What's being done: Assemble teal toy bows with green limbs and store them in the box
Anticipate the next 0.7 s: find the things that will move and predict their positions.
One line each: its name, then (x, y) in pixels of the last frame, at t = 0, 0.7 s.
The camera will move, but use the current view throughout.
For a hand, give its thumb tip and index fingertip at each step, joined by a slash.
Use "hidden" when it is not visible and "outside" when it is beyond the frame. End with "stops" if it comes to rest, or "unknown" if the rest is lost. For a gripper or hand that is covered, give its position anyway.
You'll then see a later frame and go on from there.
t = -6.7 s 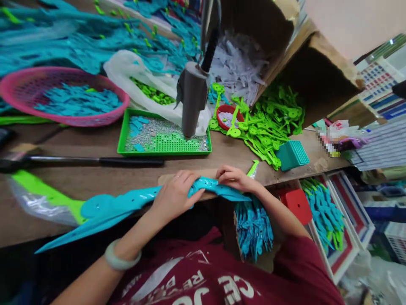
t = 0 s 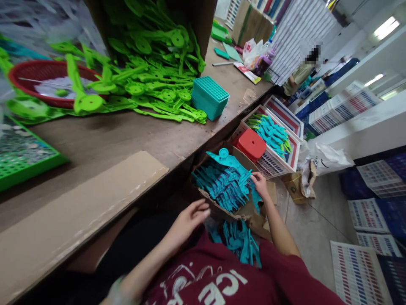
teal plastic bow half-shell: (240, 172) (217, 175)
left hand: (208, 211)/(207, 202) (225, 173)/(224, 176)
right hand: (248, 175)/(249, 174) (256, 204)/(252, 202)

